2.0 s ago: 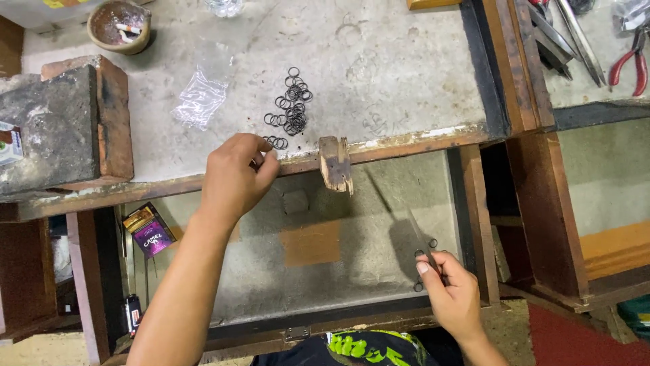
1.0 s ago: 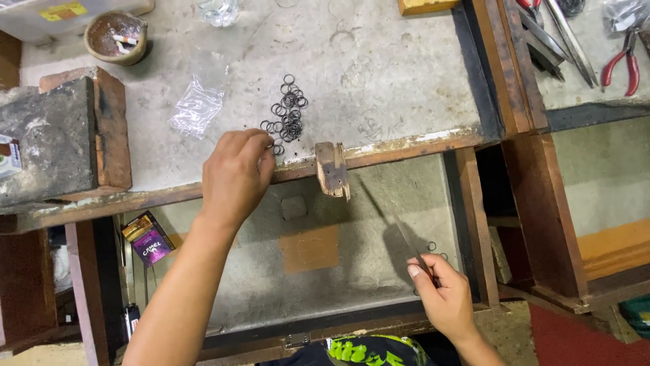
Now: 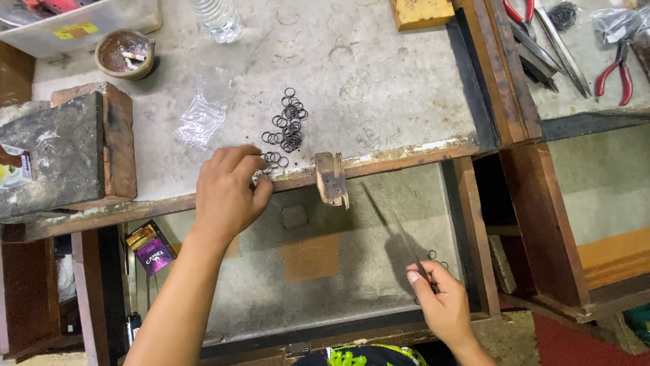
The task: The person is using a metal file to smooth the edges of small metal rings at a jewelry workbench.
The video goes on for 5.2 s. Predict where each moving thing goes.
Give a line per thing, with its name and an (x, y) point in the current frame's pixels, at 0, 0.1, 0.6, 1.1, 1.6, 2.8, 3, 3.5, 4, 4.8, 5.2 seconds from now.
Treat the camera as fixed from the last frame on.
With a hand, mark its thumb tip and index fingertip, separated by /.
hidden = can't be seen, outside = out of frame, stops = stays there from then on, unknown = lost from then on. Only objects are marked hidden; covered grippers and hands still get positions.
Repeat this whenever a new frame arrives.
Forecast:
flat metal file: (412, 254) (412, 254) (414, 254) (396, 241) (381, 268) (362, 335) (364, 338) (375, 284) (373, 260) (375, 233) (391, 251)
small dark metal ring: hidden hidden hidden (369, 268) (371, 296) (372, 313) (372, 313) (369, 296) (366, 281) (338, 224) (336, 212)
left hand: (260, 176)/(263, 167) (257, 168)/(258, 159) (260, 162)/(260, 157) (368, 272)/(362, 266) (364, 294)/(363, 294) (366, 306)/(359, 313) (363, 310)/(358, 312) (360, 296)/(357, 292) (360, 283)/(358, 275) (338, 227)/(335, 224) (338, 216)/(330, 214)
right hand: (413, 276)/(408, 272) (414, 275)/(407, 272) (415, 274)/(409, 269) (384, 282)/(382, 266) (378, 302)/(380, 292) (372, 322)/(383, 315) (373, 331)/(383, 316) (372, 306)/(380, 298) (373, 288)/(372, 284) (388, 262)/(375, 244) (394, 273)/(389, 262)

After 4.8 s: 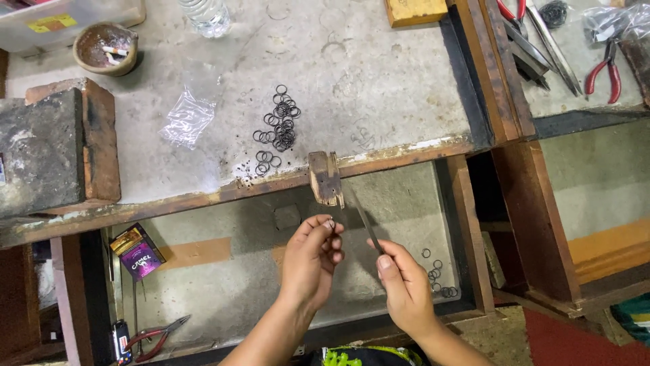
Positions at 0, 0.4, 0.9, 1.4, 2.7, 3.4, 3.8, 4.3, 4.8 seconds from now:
flat metal file: (370, 232) (385, 249) (371, 243) (371, 233) (363, 230) (355, 229) (355, 227) (366, 226) (369, 229)
small dark metal ring: (331, 223) (329, 211) (325, 209) (339, 215) stops
left hand: (331, 226)/(329, 223) (331, 215)/(324, 213) (325, 214)/(319, 207) (341, 221)/(332, 220) (337, 217)/(331, 217) (335, 218)/(335, 220) (339, 215)/(339, 219) (339, 221)/(338, 230) (338, 216)/(338, 227)
right hand: (383, 261)/(369, 243) (389, 271)/(383, 261) (382, 274)/(380, 245) (383, 271)/(382, 240) (371, 264)/(370, 239) (371, 262)/(368, 239) (371, 263)/(370, 239) (380, 263)/(380, 234) (379, 264)/(379, 237)

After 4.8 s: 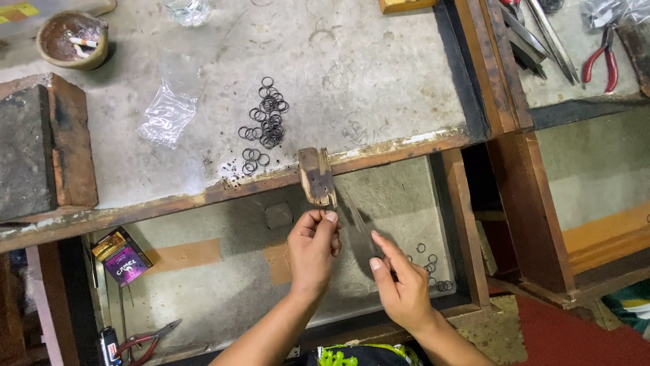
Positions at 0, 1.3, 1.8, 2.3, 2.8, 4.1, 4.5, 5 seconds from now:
flat metal file: (364, 228) (358, 229) (354, 229) (357, 230) (355, 222) (343, 206) stops
left hand: (331, 215)/(332, 226) (334, 214)/(332, 225) (335, 212)/(346, 212) (336, 213)/(333, 217) (336, 212)/(337, 211) stops
right hand: (375, 263)/(374, 235) (374, 263)/(371, 236) (371, 262)/(368, 234) (375, 262)/(369, 236) (366, 254)/(365, 224) (356, 246)/(353, 218) stops

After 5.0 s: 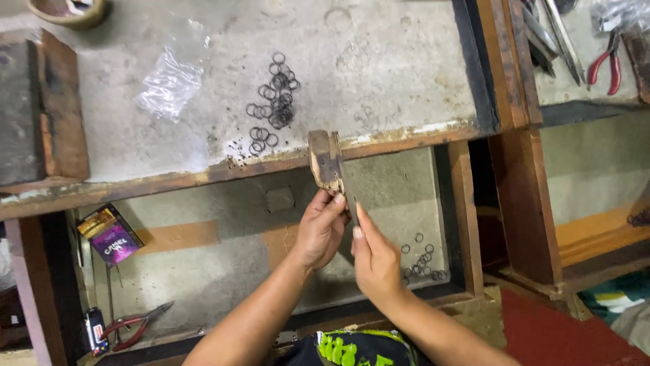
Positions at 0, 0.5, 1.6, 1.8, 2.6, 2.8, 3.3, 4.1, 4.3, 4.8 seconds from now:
flat metal file: (348, 193) (344, 180) (388, 178) (369, 173) (359, 172) (358, 199) (355, 212) (346, 188) stops
left hand: (341, 195)/(342, 196) (344, 194)/(343, 195) (341, 202)/(344, 208) (338, 200)/(341, 206) (341, 199)/(349, 198) (343, 200)/(338, 207) (342, 199)/(338, 208) (339, 201)/(343, 200) (339, 200)/(342, 198) (342, 200)/(344, 194)
right hand: (359, 234)/(359, 209) (355, 220)/(353, 195) (386, 213)/(392, 185) (358, 204)/(355, 188) (361, 204)/(352, 189) (368, 235)/(366, 205) (363, 246)/(365, 218) (353, 223)/(355, 197) (355, 224)/(355, 197) (355, 230)/(360, 203)

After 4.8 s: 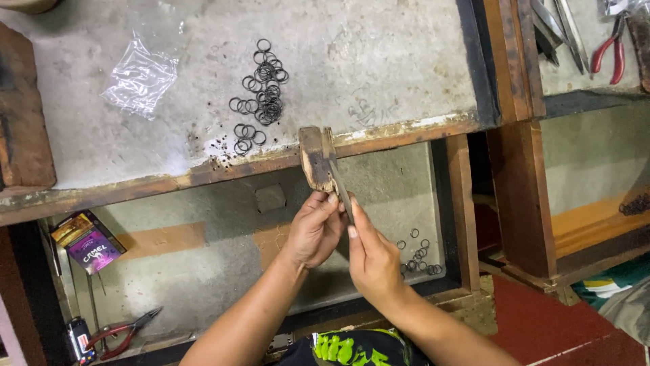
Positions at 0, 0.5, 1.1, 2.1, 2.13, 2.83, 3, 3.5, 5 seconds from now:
flat metal file: (341, 190) (338, 175) (340, 185) (361, 204) (359, 204) (350, 212) (360, 209) (373, 198) (380, 207)
small dark metal ring: (336, 194) (337, 192) (336, 194) (334, 197) (334, 196) (333, 195) (333, 195) (353, 218) (351, 214)
left hand: (336, 199)/(338, 193) (337, 194)/(342, 188) (335, 198)/(340, 188) (334, 201)/(335, 206) (334, 200)/(334, 206) (333, 200)/(333, 213) (334, 199)/(334, 213) (346, 218)/(349, 224) (348, 219)/(350, 215)
right hand: (350, 232)/(356, 204) (349, 211)/(348, 184) (350, 224)/(349, 196) (366, 244)/(366, 224) (365, 244)/(366, 223) (363, 249)/(361, 222) (370, 238)/(368, 215) (362, 215)/(355, 201) (386, 232)/(374, 212)

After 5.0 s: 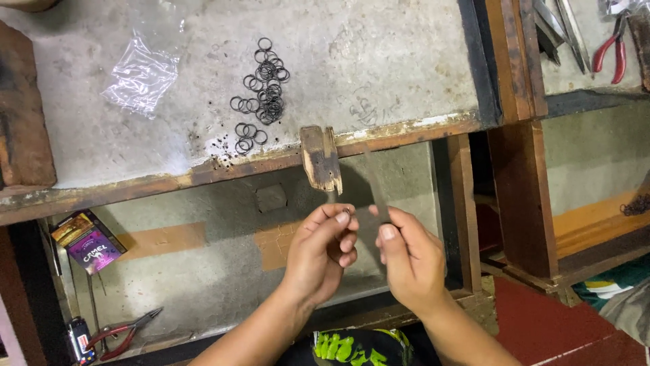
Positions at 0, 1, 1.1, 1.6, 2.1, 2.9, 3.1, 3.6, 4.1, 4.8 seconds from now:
flat metal file: (380, 205) (354, 206) stops
small dark metal ring: (351, 212) (336, 191) (337, 192) (335, 193) (338, 192) (340, 194) (340, 193) (339, 190) stops
left hand: (347, 218)/(350, 214) (338, 198)/(342, 206) (337, 197)/(343, 205) (342, 207)/(325, 201) (341, 199)/(332, 204) stops
right hand: (386, 230)/(374, 210) (372, 234)/(369, 214) (373, 234)/(369, 215) (370, 233)/(368, 215) (368, 234)/(366, 214) (375, 232)/(365, 211) (380, 232)/(366, 210) (379, 232)/(364, 210) (377, 237)/(375, 213) (379, 240)/(370, 215)

